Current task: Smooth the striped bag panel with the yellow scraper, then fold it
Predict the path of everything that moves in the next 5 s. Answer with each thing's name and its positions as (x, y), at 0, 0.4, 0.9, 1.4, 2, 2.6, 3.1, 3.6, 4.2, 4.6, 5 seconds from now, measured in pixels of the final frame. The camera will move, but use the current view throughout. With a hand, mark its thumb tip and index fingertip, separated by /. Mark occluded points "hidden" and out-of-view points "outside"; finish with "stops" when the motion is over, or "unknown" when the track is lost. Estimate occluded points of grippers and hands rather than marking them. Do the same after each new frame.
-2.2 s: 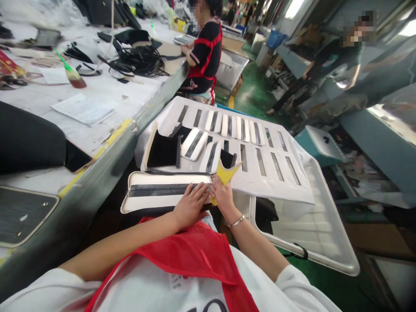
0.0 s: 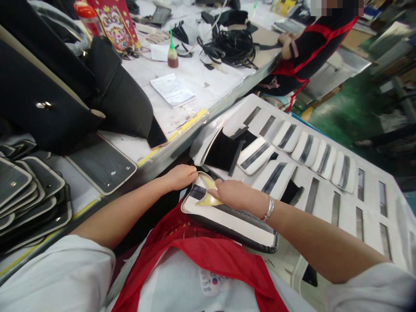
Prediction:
yellow scraper: (212, 192) (212, 194) (222, 192) (213, 173) (221, 193) (219, 196) (221, 178) (213, 174) (211, 176) (212, 177) (217, 182)
long white and black striped bag panel: (229, 215) (229, 214) (230, 213) (230, 209) (229, 210) (227, 211) (228, 207) (230, 208) (232, 209) (232, 208) (231, 203)
left hand: (197, 174)/(191, 180) (195, 168)/(207, 175) (198, 172)/(206, 175) (194, 169)/(203, 174) (190, 167)/(205, 173) (196, 176)/(205, 175) (198, 173)/(205, 174) (188, 167)/(200, 168) (190, 176)/(197, 179) (192, 177)/(197, 175) (196, 175)/(200, 173)
right hand: (209, 191)/(217, 188) (209, 191)/(218, 188) (221, 188)/(232, 184) (205, 161)/(213, 166) (217, 178)/(224, 185) (216, 183)/(218, 185) (216, 166)/(223, 172) (197, 165)/(206, 168) (195, 168)/(202, 169) (195, 173)/(202, 173) (198, 173)/(208, 176)

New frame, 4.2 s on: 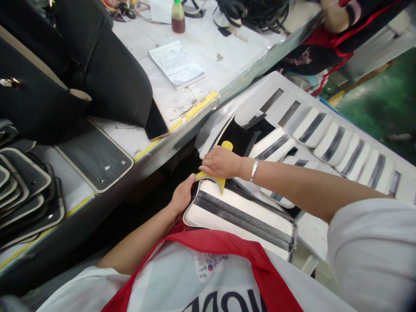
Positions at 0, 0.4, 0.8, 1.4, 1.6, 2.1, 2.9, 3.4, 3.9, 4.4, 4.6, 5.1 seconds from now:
yellow scraper: (218, 178) (219, 179) (225, 185) (230, 190) (232, 193) (236, 196) (211, 222) (208, 212) (207, 208) stops
long white and black striped bag panel: (240, 219) (241, 220) (241, 215) (240, 213) (241, 215) (239, 222) (232, 237) (234, 235) (233, 237) (234, 234) stops
left hand: (193, 177)/(201, 179) (196, 179)/(202, 174) (201, 178)/(206, 172) (206, 180)/(209, 172) (209, 181)/(210, 172) (204, 185)/(205, 172) (186, 210)/(179, 218) (188, 210)/(183, 217) (191, 209)/(180, 217) (192, 219)/(181, 216) (186, 199)/(180, 210) (194, 208)/(182, 208)
right hand: (199, 169)/(207, 168) (200, 174)/(208, 172) (203, 174)/(215, 176) (209, 174)/(221, 180) (215, 177)/(225, 182) (223, 177)/(234, 183) (199, 231)/(203, 216) (202, 221)/(207, 208) stops

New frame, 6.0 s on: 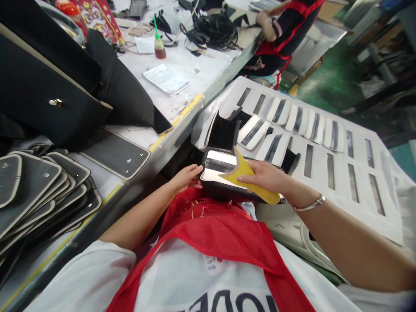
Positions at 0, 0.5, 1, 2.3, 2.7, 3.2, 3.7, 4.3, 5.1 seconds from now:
yellow scraper: (245, 174) (227, 171) (227, 169) (193, 191) (199, 188) (205, 181) (207, 185) (212, 186) (245, 150)
long white and black striped bag panel: (237, 175) (241, 177) (241, 175) hidden (243, 170) (247, 168) (247, 171) (254, 172) (243, 173)
left hand: (204, 167)/(199, 174) (207, 184)/(197, 176) (210, 187)/(199, 175) unknown
right hand: (236, 178)/(236, 174) (226, 178)/(225, 174) (229, 176)/(228, 173) (190, 187)/(190, 187) (197, 181)/(192, 180) (203, 179)/(196, 177) (202, 182)/(197, 178) (210, 179)/(206, 183) (234, 147)/(230, 147)

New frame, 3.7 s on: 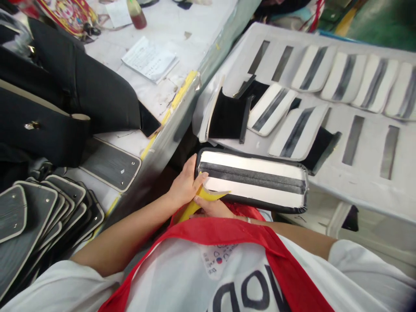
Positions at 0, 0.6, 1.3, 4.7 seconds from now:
yellow scraper: (200, 198) (208, 199) (231, 176) hidden
long white and black striped bag panel: (252, 179) (259, 181) (244, 184) (248, 181)
left hand: (207, 173)/(200, 155) (234, 175)/(247, 160) (196, 171)/(200, 161) (265, 183)/(257, 163)
right hand: (193, 198)/(191, 188) (200, 196)/(201, 193) (223, 163)/(220, 160) unknown

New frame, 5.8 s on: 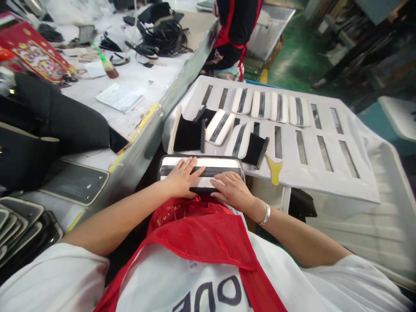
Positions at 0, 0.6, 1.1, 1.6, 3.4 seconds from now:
long white and black striped bag panel: (202, 174) (202, 176) (202, 176) (190, 178) hidden
black bag base panel with metal studs: (75, 182) (75, 182) (75, 182) (71, 180) (192, 171)
left hand: (198, 197)/(204, 168) (155, 167)/(158, 159) (164, 168)/(163, 160) (98, 195)/(90, 184) unknown
right hand: (213, 196)/(211, 184) (242, 175)/(245, 162) unknown

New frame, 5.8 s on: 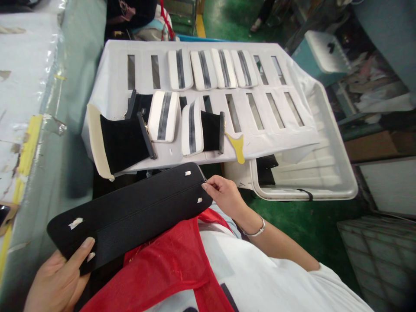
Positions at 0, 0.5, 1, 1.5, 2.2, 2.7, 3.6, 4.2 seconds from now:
black bag base panel with metal studs: (131, 217) (134, 215) (145, 209) (151, 207) (141, 209) (144, 208) stops
right hand: (204, 184)/(207, 191) (204, 183)/(208, 190) (201, 183)/(208, 190) (197, 183)/(207, 188) (189, 185)/(201, 193) (196, 184)/(206, 189) stops

